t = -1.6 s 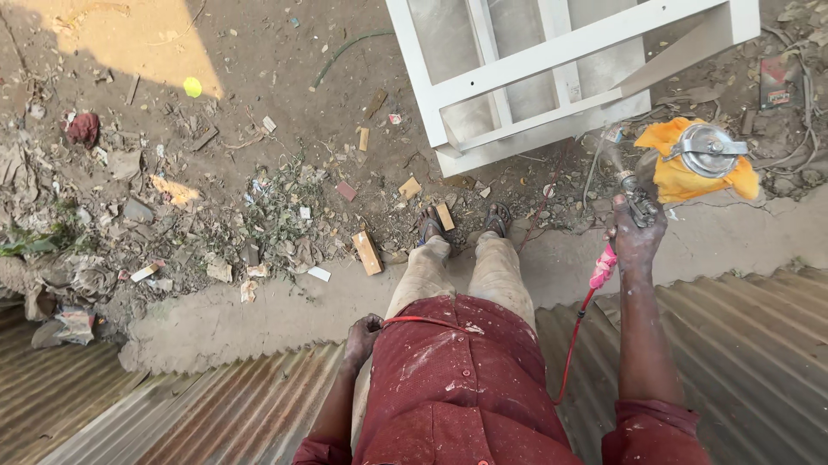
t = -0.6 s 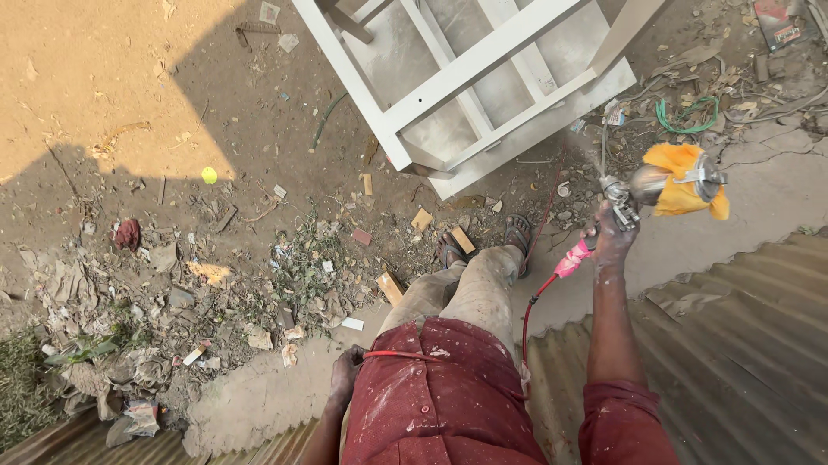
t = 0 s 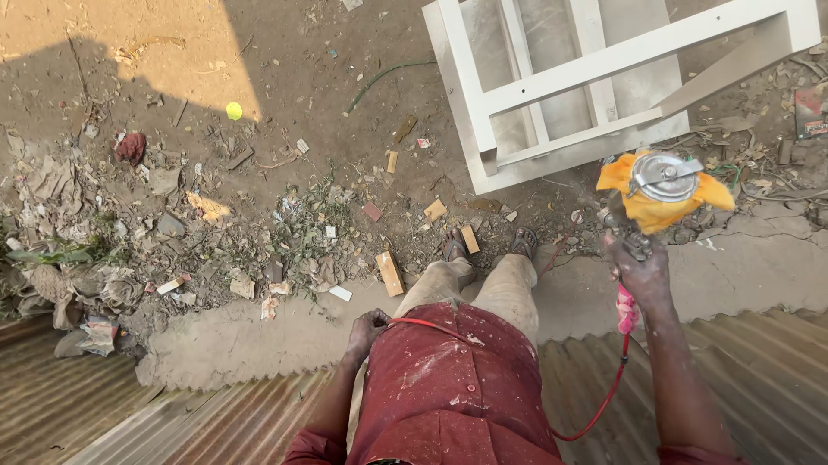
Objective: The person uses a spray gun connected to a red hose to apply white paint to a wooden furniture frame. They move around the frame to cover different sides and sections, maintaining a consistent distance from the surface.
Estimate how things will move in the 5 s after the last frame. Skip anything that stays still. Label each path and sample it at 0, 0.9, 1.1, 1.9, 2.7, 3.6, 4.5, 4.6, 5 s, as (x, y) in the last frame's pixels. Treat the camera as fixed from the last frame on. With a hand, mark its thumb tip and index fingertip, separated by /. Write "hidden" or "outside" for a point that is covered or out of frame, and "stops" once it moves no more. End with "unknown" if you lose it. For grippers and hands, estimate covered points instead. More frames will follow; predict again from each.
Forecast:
spray gun with orange cloth: (653, 203) (684, 181) (699, 130) (736, 234) (800, 263) (825, 220) outside (770, 222) (725, 246)
red air hose: (453, 333) (460, 340) (458, 342) (463, 333) (449, 318) (459, 312) (460, 301) (457, 302) (443, 305)
left hand: (393, 323)/(392, 321) (388, 330)/(388, 327) (386, 329)/(385, 326) (394, 325)/(389, 322) (399, 321)/(390, 319) (398, 312)/(398, 309) (408, 298)/(406, 294) (404, 301)/(401, 298) (396, 307)/(389, 306)
right hand: (606, 238)/(615, 241) (632, 224)/(643, 221) (631, 171)/(658, 160) (657, 260)/(657, 251) (691, 257)/(707, 257) (689, 255)/(708, 257) (743, 213)/(751, 215) (678, 223)/(689, 217) (654, 233)/(673, 229)

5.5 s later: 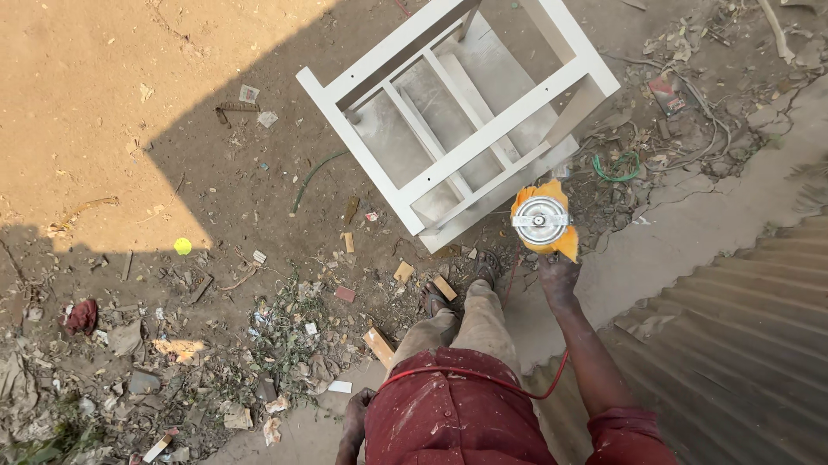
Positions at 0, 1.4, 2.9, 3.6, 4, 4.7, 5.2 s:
spray gun with orange cloth: (543, 227) (623, 200) (725, 29) (633, 11) (588, 15) outside outside
red air hose: (479, 376) (522, 356) (693, 215) (717, 120) (717, 91) outside outside
left hand: (392, 389)/(387, 393) (436, 383)/(431, 383) (675, 270)/(673, 273) (722, 193)/(724, 195) (744, 157)/(749, 161) (814, 1)/outside outside
right hand: (540, 248)/(544, 238) (591, 227)/(596, 225) (736, 85)/(732, 82) (664, 46)/(669, 43) (632, 29)/(635, 26) outside outside

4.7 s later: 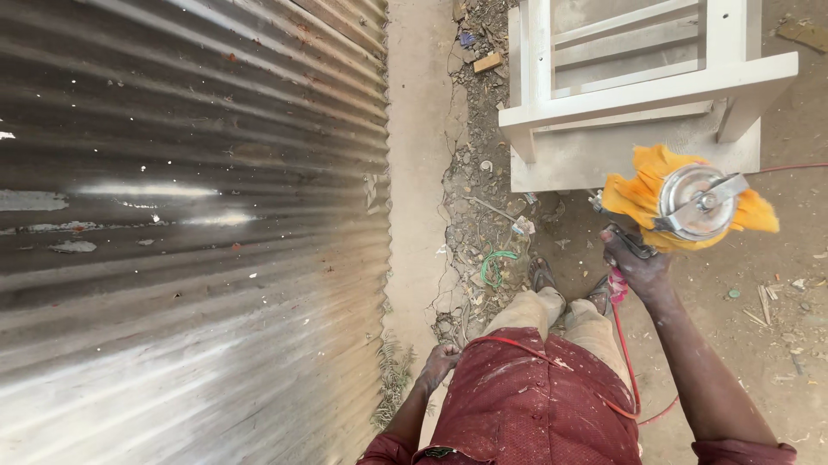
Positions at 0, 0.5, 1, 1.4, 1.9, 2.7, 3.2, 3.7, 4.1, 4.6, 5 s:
spray gun with orange cloth: (675, 213) (649, 256) (629, 216) (617, 174) (646, 172) (676, 188) (602, 205) (676, 182) (609, 213) (649, 295) (704, 326)
red air hose: (543, 355) (551, 348) (564, 378) (577, 384) (581, 385) (548, 365) (512, 357) (511, 343) (493, 335) (491, 321) (492, 319)
left hand: (469, 349)/(467, 353) (477, 352)/(474, 358) (482, 384)/(476, 386) (483, 395)/(478, 399) (484, 389)/(480, 389) (452, 355)/(447, 356) (425, 344)/(422, 345) (419, 333)/(416, 333) (417, 314)/(413, 316) (418, 271)/(413, 274) (417, 269)/(413, 271)
right hand: (603, 233)/(611, 237) (603, 269)/(608, 262) (593, 234)/(600, 232) (599, 208)/(607, 212) (608, 204)/(614, 203) (647, 188)/(655, 182) (567, 213)/(573, 211) (632, 181)/(636, 186) (566, 220)/(569, 220) (576, 290)/(594, 273) (620, 292)/(640, 292)

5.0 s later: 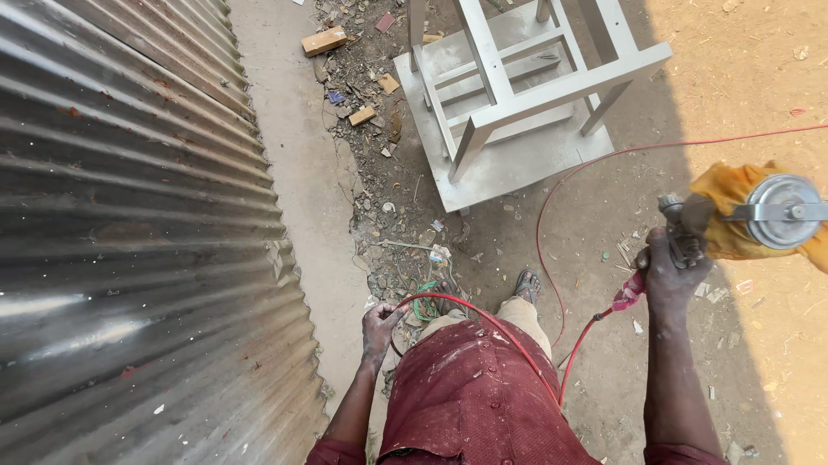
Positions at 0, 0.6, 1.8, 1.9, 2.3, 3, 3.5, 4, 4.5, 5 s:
spray gun with orange cloth: (737, 225) (667, 202) (783, 54) (810, 29) (685, 175) (582, 205) (580, 169) (623, 207) (648, 188) (693, 172)
red air hose: (502, 327) (503, 320) (511, 325) (527, 327) (479, 308) (424, 294) (426, 306) (433, 295) (479, 294) (545, 296)
left hand: (406, 308)/(399, 314) (400, 302)/(393, 305) (410, 265)/(402, 259) (412, 261)/(404, 256) (377, 251)/(368, 251) (349, 268)/(335, 268) (347, 285)/(333, 281) (362, 264)/(349, 262) (397, 266)/(381, 266) (487, 290)/(469, 294)
right hand: (655, 230)/(667, 225) (603, 230)/(609, 224) (701, 118)/(711, 100) (728, 100)/(737, 81) (611, 196)/(617, 182) (550, 191)/(555, 191) (549, 176)/(551, 183) (574, 190)/(584, 189) (604, 189)/(608, 196) (647, 188)/(652, 193)

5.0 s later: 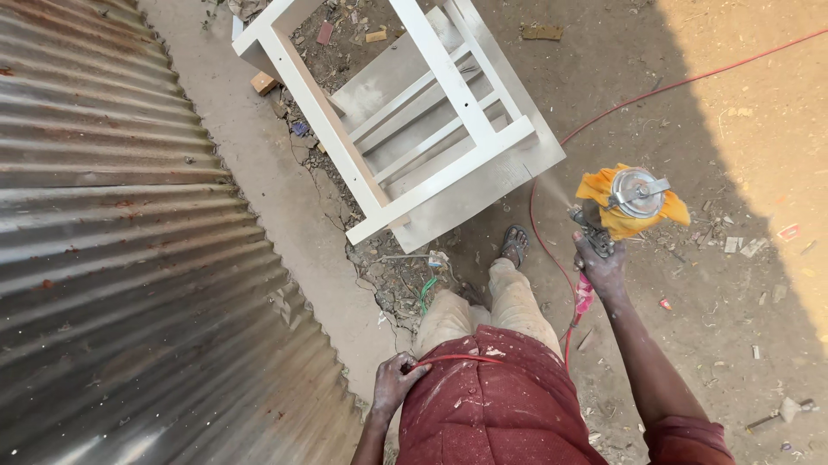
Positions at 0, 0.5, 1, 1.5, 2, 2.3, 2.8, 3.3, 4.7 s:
spray gun with orange cloth: (624, 211) (751, 235) (717, 145) (679, 83) outside outside outside outside outside
red air hose: (489, 360) (527, 361) (573, 339) (649, 330) (791, 184) outside (740, 143) (775, 145) outside
left hand: (427, 368)/(414, 371) (455, 368)/(439, 366) (520, 375)/(512, 380) (613, 375)/(605, 384) (645, 365)/(631, 371) (702, 318)/(694, 337) (771, 233)/(790, 248) (803, 237)/(809, 246) outside
right hand: (575, 236)/(583, 237) (646, 257)/(661, 219) (672, 193)/(673, 172) (665, 135)/(666, 130) (760, 76)/(725, 43) (716, 26)/(702, 22) outside (636, 23)/(631, 21) outside

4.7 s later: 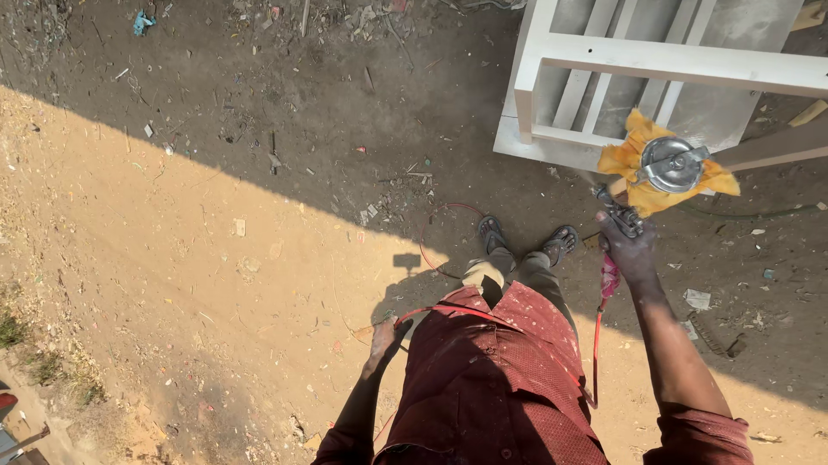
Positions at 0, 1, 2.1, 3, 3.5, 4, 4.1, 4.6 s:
spray gun with orange cloth: (653, 183) (693, 237) (661, 249) (644, 235) outside (618, 78) (672, 84) (666, 193)
red air hose: (489, 318) (482, 311) (464, 297) (492, 285) (511, 302) (500, 302) (502, 312) (491, 313)
left hand: (414, 316)/(400, 325) (427, 317)/(418, 308) (410, 296)/(405, 295) (419, 272)/(415, 270) (441, 252)/(438, 247) (415, 251)/(412, 248) (414, 253)/(411, 250) (407, 286)/(409, 279)
right hand: (599, 215)/(607, 219) (612, 248)/(619, 248) (583, 253)/(586, 261) (562, 241)/(568, 246) (761, 277)/(805, 273) (540, 155)/(564, 150) (580, 164)/(607, 148) (602, 228)/(613, 223)

